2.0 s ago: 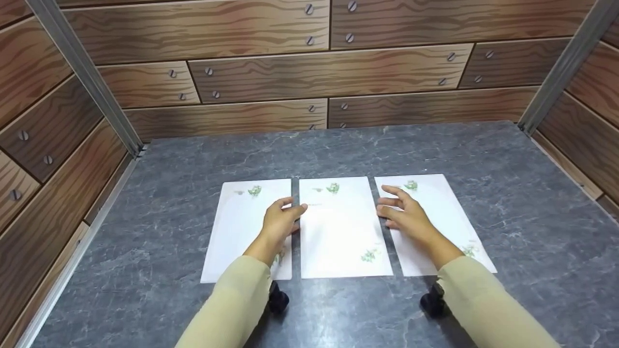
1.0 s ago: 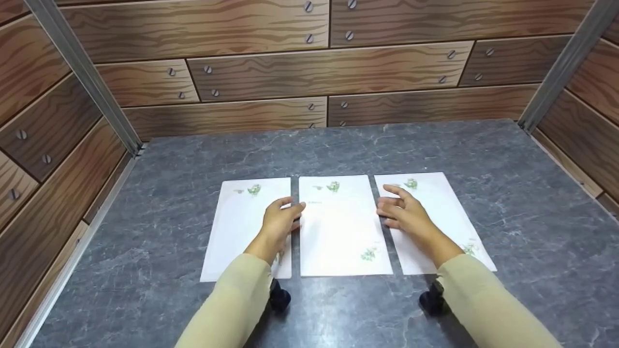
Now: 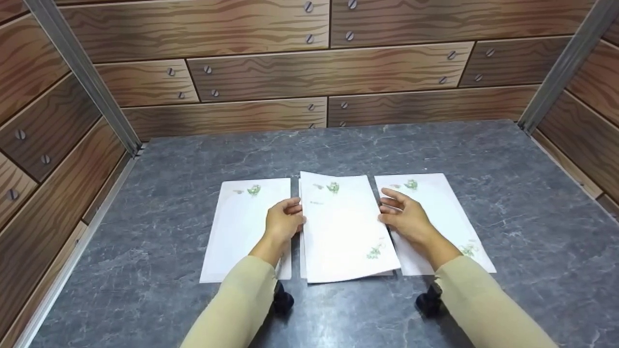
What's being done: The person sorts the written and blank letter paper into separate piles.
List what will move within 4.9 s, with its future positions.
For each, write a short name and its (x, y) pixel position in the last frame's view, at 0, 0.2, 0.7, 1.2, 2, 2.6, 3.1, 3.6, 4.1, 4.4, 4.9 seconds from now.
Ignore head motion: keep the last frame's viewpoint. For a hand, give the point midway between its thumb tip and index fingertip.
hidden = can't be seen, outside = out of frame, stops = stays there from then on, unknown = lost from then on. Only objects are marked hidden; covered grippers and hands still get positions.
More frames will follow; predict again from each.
written floral letter sheet: (344, 226) (345, 225) (353, 218) (376, 214) (411, 213) (430, 215) (434, 219) (437, 222) (438, 222) (433, 221) (433, 221)
left hand: (312, 212) (312, 212) (320, 207) (340, 204) (373, 207) (388, 214) (392, 217) (394, 218) (395, 216) (394, 213) (383, 195)
right hand: (388, 208) (388, 209) (394, 206) (416, 203) (451, 204) (463, 205) (469, 208) (470, 209) (471, 208) (472, 205) (479, 187)

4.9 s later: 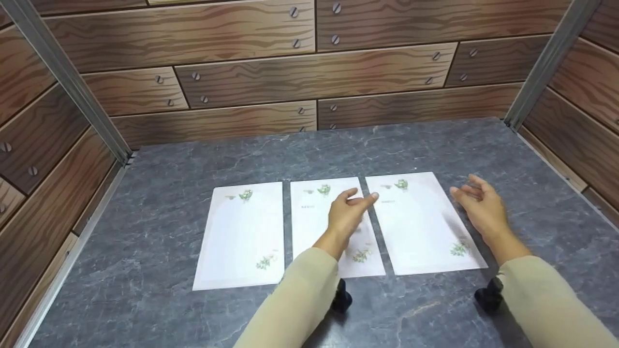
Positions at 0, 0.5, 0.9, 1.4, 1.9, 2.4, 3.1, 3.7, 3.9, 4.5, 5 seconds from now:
left hand: (373, 196) (337, 190) (316, 190) (303, 196) (305, 207) (311, 221) (312, 232) (313, 234) (313, 233) (314, 232) (312, 225)
right hand: (467, 185) (449, 182) (427, 183) (400, 190) (379, 200) (368, 219) (367, 227) (367, 227) (367, 226) (368, 225) (370, 219)

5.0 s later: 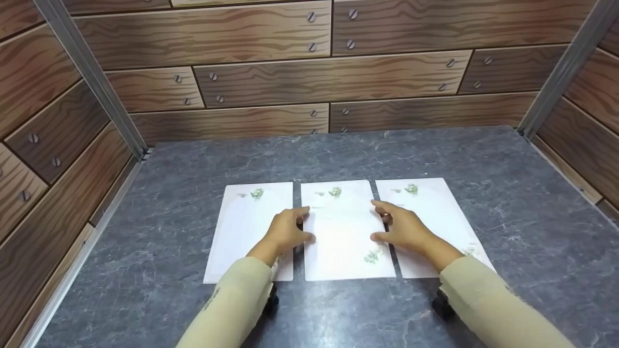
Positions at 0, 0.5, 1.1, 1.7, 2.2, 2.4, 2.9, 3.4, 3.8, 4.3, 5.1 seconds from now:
written floral letter sheet: (344, 228) (343, 228) (343, 228) (349, 218) (374, 214) (386, 216) (411, 221) (425, 226) stops
left hand: (321, 225) (314, 217) (314, 216) (318, 207) (341, 205) (350, 206) (373, 211) (386, 216) stops
right hand: (379, 222) (385, 215) (385, 214) (392, 205) (415, 200) (425, 200) (449, 203) (461, 209) (464, 212) (467, 211) (467, 204)

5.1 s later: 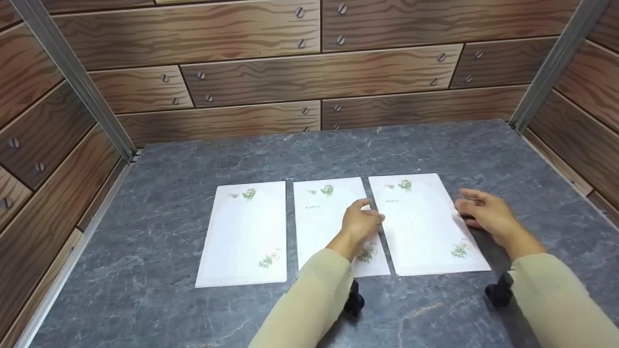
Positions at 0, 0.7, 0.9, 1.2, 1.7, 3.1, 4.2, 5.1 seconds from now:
left hand: (384, 211) (357, 195) (345, 193) (330, 193) (315, 198) (314, 230) (314, 231) (310, 221)
right hand: (461, 199) (449, 184) (439, 183) (425, 183) (401, 191) (371, 227) (371, 228) (378, 218)

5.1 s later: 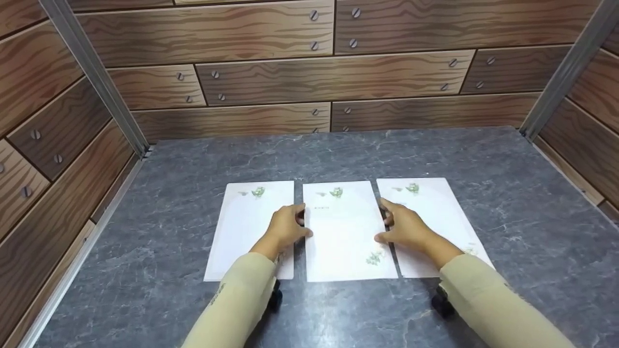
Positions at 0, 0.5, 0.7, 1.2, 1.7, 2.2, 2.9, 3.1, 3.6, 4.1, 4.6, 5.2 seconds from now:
written floral letter sheet: (346, 229) (342, 230) (342, 228) (344, 227) (344, 221) (351, 214) (366, 203) (374, 204) (397, 211) (408, 217) (419, 218) (428, 222)
left hand: (317, 221) (315, 216) (315, 217) (315, 215) (315, 212) (322, 201) (336, 187) (343, 188) (363, 197) (372, 206) (384, 214) (392, 219)
right hand: (385, 221) (384, 215) (384, 214) (385, 212) (385, 211) (393, 204) (410, 195) (418, 194) (438, 197) (448, 199) (459, 204) (463, 209)

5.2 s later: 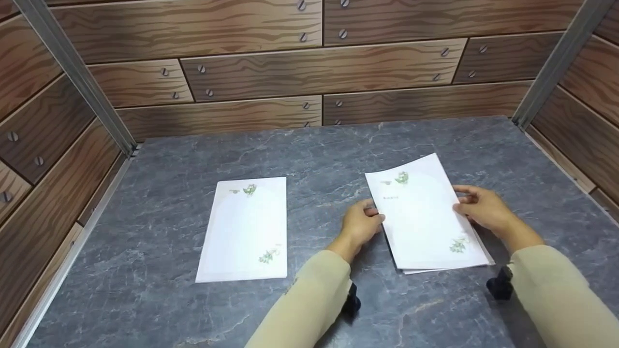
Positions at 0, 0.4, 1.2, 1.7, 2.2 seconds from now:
left hand: (386, 212) (388, 213) (387, 213) (387, 212) (353, 191)
right hand: (456, 201) (459, 203) (457, 201) (455, 195) (437, 176)

